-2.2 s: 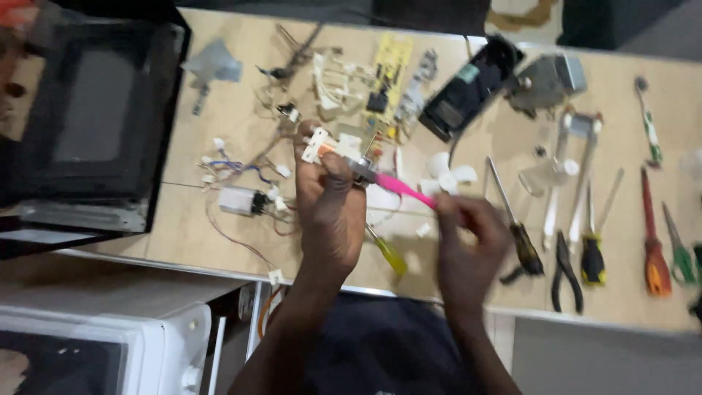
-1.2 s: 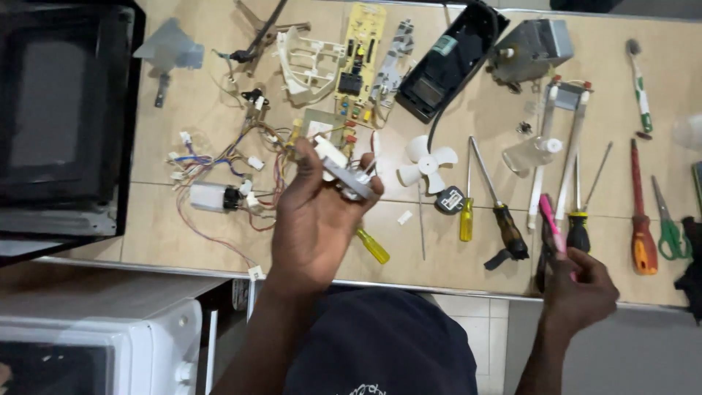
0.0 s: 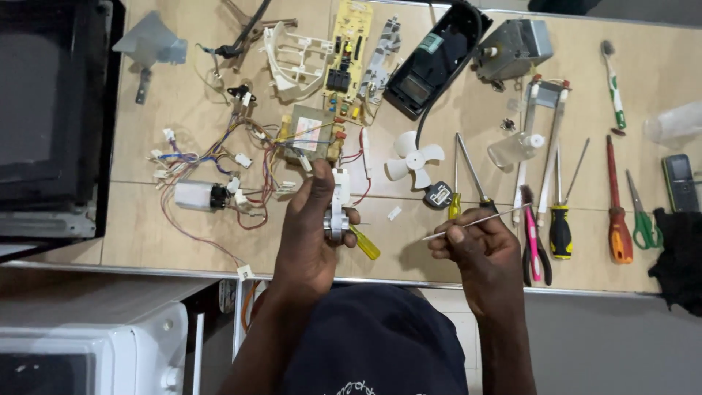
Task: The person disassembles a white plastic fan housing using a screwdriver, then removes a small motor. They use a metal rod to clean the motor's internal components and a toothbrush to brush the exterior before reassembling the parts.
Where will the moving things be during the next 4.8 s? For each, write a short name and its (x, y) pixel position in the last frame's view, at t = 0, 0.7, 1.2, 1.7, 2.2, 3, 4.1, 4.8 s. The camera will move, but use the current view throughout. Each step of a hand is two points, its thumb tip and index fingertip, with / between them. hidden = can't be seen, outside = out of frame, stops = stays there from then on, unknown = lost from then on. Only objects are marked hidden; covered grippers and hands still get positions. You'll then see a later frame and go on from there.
small metal motor with white plastic bobbin: (337, 206) (334, 208) (350, 207) (329, 223) (332, 223) (387, 216) (379, 231) (377, 193)
short thin metal rod: (477, 222) (424, 242) (425, 235) stops
long thin metal rod: (577, 170) (577, 170) (577, 170) (583, 163) (573, 188) (515, 329) (524, 263) (524, 223)
left hand: (317, 161)/(341, 187) (318, 163)/(341, 188) (337, 167)/(347, 179) (311, 182)/(327, 186) (315, 184)/(327, 199) (374, 181)/(384, 183) (379, 186)/(379, 194) (374, 147)/(371, 169)
right hand: (455, 232)/(457, 222) (424, 271)/(423, 270) (608, 182)/(602, 182) (588, 159)/(590, 178) (629, 156)/(637, 161) (441, 273)/(471, 276) (410, 229)/(435, 230) (402, 194)/(426, 196)

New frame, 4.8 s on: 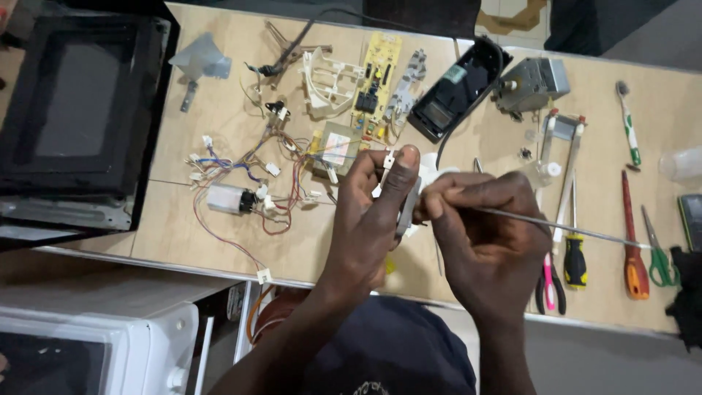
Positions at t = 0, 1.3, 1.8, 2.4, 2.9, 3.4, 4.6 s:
small metal motor with white plastic bobbin: (408, 197) (428, 163) (440, 173) (436, 168) (436, 167) (427, 168) (418, 170)
long thin metal rod: (543, 223) (547, 178) (573, 187) (570, 169) (571, 177) (557, 187) (546, 191)
left hand: (410, 155)/(403, 176) (436, 123)/(426, 146) (452, 120)/(439, 148) (446, 122)/(437, 146) (444, 122)/(433, 147) (439, 120)/(429, 147) (425, 122)/(417, 146)
right hand: (433, 197)/(455, 200) (451, 160)/(471, 164) (474, 160)/(497, 168) (463, 157)/(486, 167) (466, 159)/(491, 167) (459, 158)/(482, 168) (443, 160)/(466, 170)

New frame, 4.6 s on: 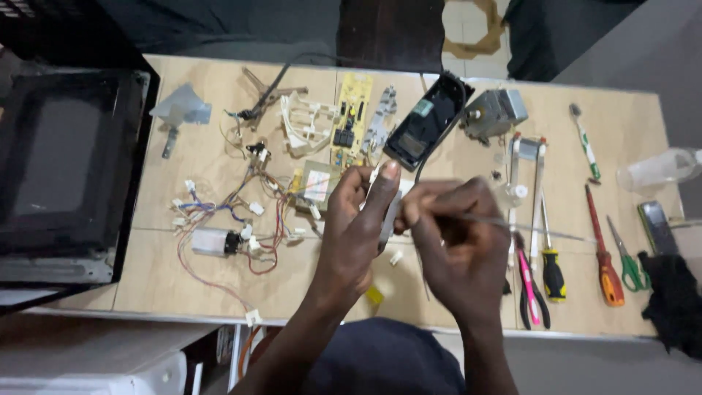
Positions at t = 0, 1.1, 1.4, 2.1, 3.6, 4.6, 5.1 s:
small metal motor with white plastic bobbin: (392, 208) (413, 212) (413, 211) (407, 212) (403, 210) (398, 208) (398, 207)
long thin metal rod: (505, 225) (539, 220) (544, 224) (532, 220) (528, 216) (520, 221) (519, 220)
left hand: (393, 166)/(389, 185) (408, 194)/(417, 165) (409, 195)/(423, 168) (403, 190)/(417, 173) (399, 189)/(414, 177) (394, 185)/(410, 169) (392, 186)/(408, 166)
right hand: (411, 201)/(433, 211) (448, 204)/(468, 205) (442, 205)/(466, 209) (431, 200)/(452, 208) (432, 203)/(458, 211) (422, 199)/(445, 207) (422, 198)/(447, 203)

